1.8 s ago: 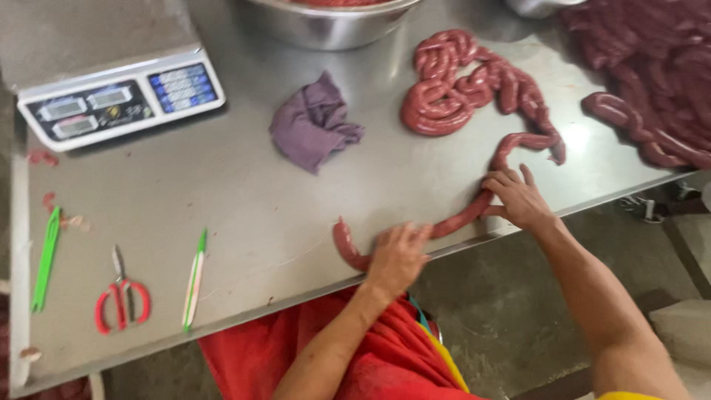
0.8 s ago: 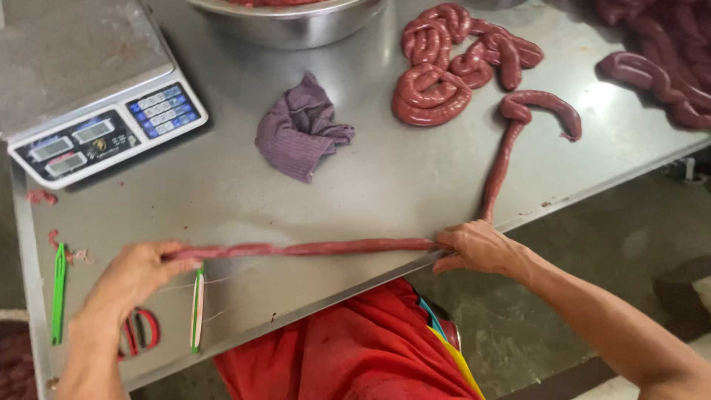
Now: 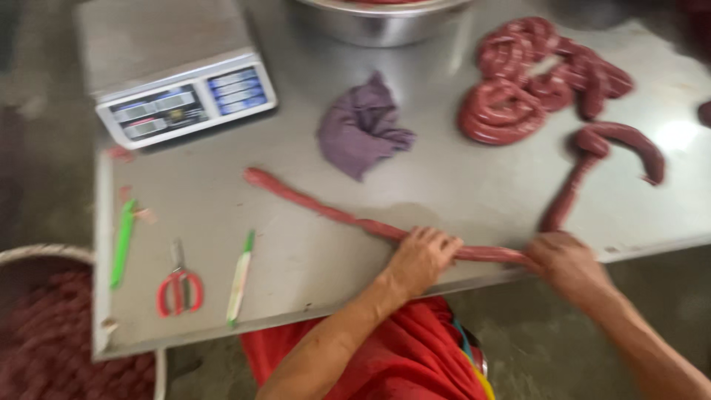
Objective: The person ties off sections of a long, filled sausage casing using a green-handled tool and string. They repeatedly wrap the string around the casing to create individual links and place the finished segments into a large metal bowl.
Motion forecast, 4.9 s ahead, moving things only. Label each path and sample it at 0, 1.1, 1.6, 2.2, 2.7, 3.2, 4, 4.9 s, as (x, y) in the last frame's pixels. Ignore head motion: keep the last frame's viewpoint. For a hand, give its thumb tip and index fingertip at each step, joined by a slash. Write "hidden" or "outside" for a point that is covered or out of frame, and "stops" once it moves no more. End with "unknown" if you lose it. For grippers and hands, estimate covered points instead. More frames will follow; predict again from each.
long filled sausage casing: (494, 256) (428, 270) (401, 291) (437, 277) (462, 275) (488, 257) (458, 259) (221, 305)
green netting needle wound with white string: (241, 278) (241, 278) (241, 278) (241, 278) (241, 278) (241, 278) (241, 278) (222, 375)
purple cloth: (363, 128) (363, 128) (363, 128) (363, 128) (363, 128) (363, 128) (363, 128) (353, 91)
left hand: (453, 262)/(459, 239) (427, 242)/(428, 231) (311, 195)/(341, 190) (456, 237)/(467, 223) (395, 195)/(417, 192) (486, 239)/(471, 207) (193, 248)/(185, 240) (224, 394)/(218, 376)
right hand: (529, 263)/(535, 255) (410, 253)/(406, 243) (433, 278)/(449, 266) (447, 264)/(464, 256) (485, 275)/(504, 265) (501, 251)/(510, 250) (511, 210)/(532, 185) (332, 101)/(354, 81)

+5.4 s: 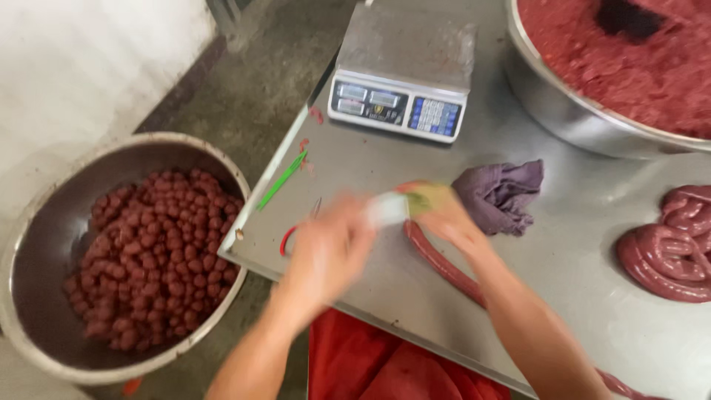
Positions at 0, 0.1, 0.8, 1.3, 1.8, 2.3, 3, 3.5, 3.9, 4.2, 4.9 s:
long filled sausage casing: (478, 296) (478, 296) (568, 350) (559, 347) (567, 356) (576, 359) (575, 356) (578, 355) (578, 355) (569, 348) (578, 355)
green netting needle wound with white string: (383, 211) (351, 125) (312, 277) (401, 389) (296, 247) (404, 274) (409, 315) (411, 264) (391, 227) (381, 284) (371, 282)
left hand: (363, 227)/(361, 217) (342, 147)/(341, 129) (324, 292)/(324, 289) (402, 378)/(406, 373) (344, 251)/(347, 250) (412, 290)/(414, 293) (415, 325)/(407, 324) (417, 269)/(415, 268) (399, 234)/(396, 238) (398, 289)/(399, 301) (405, 289)/(411, 289)
right hand: (406, 208)/(402, 192) (370, 196)/(367, 192) (404, 229)/(406, 221) (413, 241)/(425, 239) (414, 235)/(417, 233) (423, 239)/(418, 226) (449, 239)/(446, 228) (465, 199)/(456, 185) (448, 217)/(443, 202) (408, 254)/(409, 236) (430, 261)/(443, 257)

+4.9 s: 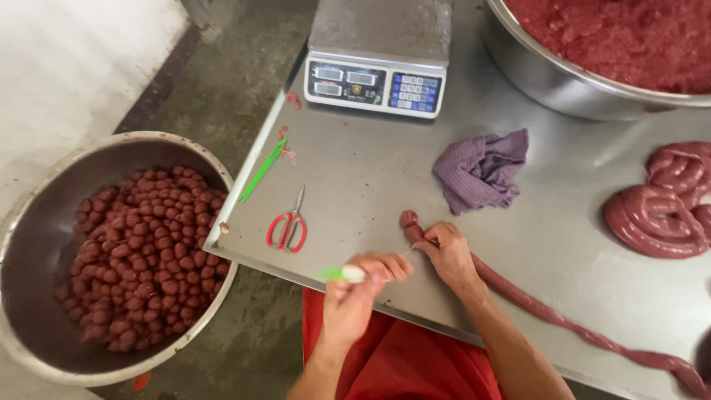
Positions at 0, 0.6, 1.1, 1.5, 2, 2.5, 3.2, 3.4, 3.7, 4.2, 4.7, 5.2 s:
long filled sausage casing: (567, 323) (572, 330) (609, 341) (577, 334) (578, 329) (585, 330) (585, 336) (591, 338) (577, 334) (572, 336) (568, 328) (564, 324)
green netting needle wound with white string: (351, 273) (433, 328) (287, 258) (469, 206) (390, 263) (381, 261) (273, 299) (373, 270) (456, 244) (408, 218) (420, 275) (361, 346)
left hand: (386, 277)/(392, 276) (452, 338)/(447, 343) (310, 264)/(306, 258) (458, 221)/(458, 218) (380, 259)/(390, 241) (399, 269)/(401, 262) (307, 289)/(313, 268) (362, 284)/(369, 261) (445, 245)/(447, 221) (404, 238)/(409, 225) (415, 280)/(422, 269) (380, 350)/(381, 338)
right hand: (417, 245)/(429, 239) (421, 246)/(430, 239) (448, 233)/(450, 226) (427, 281)/(425, 266) (443, 279)/(431, 262) (422, 275)/(437, 263) (432, 255)/(437, 257) (459, 274)/(469, 262) (435, 276)/(437, 262) (433, 280)/(431, 263) (419, 275)/(430, 266) (417, 270)/(425, 267)

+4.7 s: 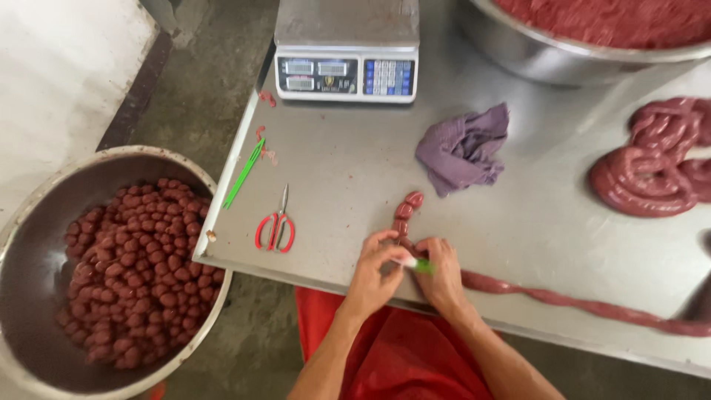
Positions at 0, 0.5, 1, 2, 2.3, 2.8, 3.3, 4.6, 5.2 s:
long filled sausage casing: (555, 299) (551, 294) (566, 299) (557, 306) (555, 301) (569, 306) (561, 302) (552, 306) (553, 299)
green netting needle wound with white string: (407, 261) (345, 335) (378, 278) (419, 258) (422, 377) (373, 261) (457, 229) (456, 291) (521, 375)
left hand: (402, 266)/(408, 254) (363, 338)/(364, 326) (368, 288)/(374, 261) (423, 272)/(427, 249) (428, 353)/(438, 343) (376, 280)/(373, 252) (452, 244)/(444, 228) (441, 300)/(454, 282) (510, 378)/(511, 365)
right hand: (407, 261)/(418, 252) (404, 256)/(412, 252) (435, 267)/(442, 247) (427, 280)/(430, 264) (416, 273)/(431, 266) (424, 265)/(429, 263) (435, 288)/(436, 272) (443, 298)/(445, 281) (440, 284)/(449, 274)

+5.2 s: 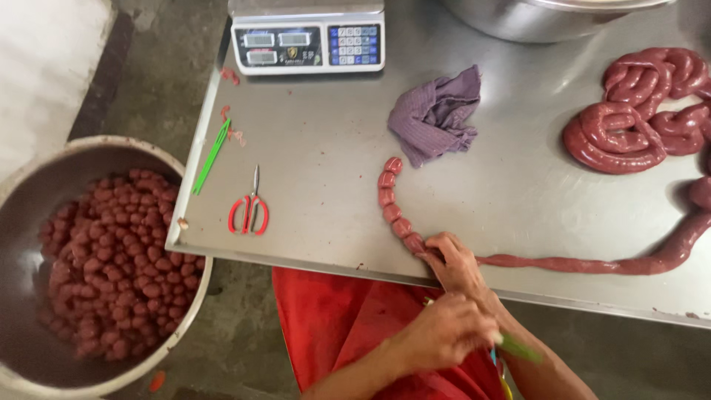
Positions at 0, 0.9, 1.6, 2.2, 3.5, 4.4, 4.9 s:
long filled sausage casing: (533, 262) (514, 276) (462, 266) (506, 256) (498, 254) (510, 259) (505, 258)
green netting needle wound with white string: (500, 339) (243, 316) (385, 266) (77, 328) (117, 343) (390, 290) (111, 279)
left hand: (490, 342)/(490, 330) (254, 318)/(256, 313) (401, 245)/(402, 222) (130, 328)/(147, 321) (221, 318)/(240, 317) (405, 291)/(408, 279) (159, 282)/(180, 284)
right hand: (423, 256)/(431, 245) (413, 236)/(405, 245) (415, 223)/(419, 211) (399, 206)/(399, 208) (376, 218)/(382, 218) (387, 228)/(381, 237) (380, 239)/(387, 225)

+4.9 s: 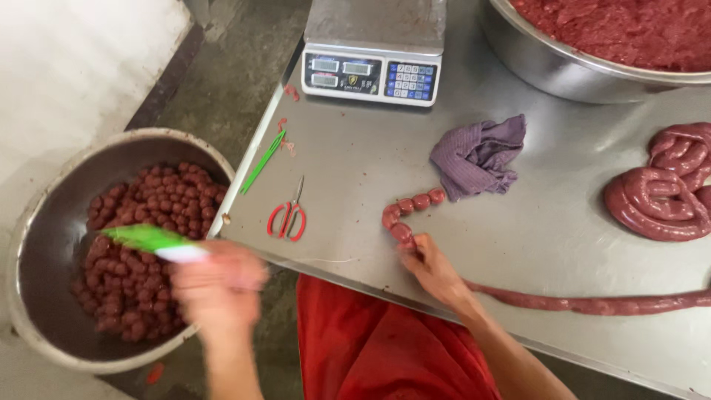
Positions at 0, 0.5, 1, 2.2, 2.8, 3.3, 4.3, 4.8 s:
long filled sausage casing: (533, 301) (506, 310) (548, 293) (525, 290) (579, 295) (549, 278) (551, 290) (537, 254)
green netting needle wound with white string: (178, 251) (397, 196) (352, 123) (331, 181) (331, 181) (331, 181) (335, 168) (417, 231)
left hand: (213, 262)/(228, 268) (392, 208)/(383, 193) (346, 139)/(345, 130) (510, 245)/(516, 233) (462, 210)/(487, 212) (610, 309)/(602, 270) (326, 192)/(323, 171) (399, 219)/(394, 205)
right hand: (409, 260)/(417, 248) (516, 322)/(525, 321) (426, 271)/(445, 265) (505, 307)/(525, 310) (569, 334)/(589, 330) (597, 330)/(600, 331) (622, 318)/(627, 300) (430, 201)/(431, 183)

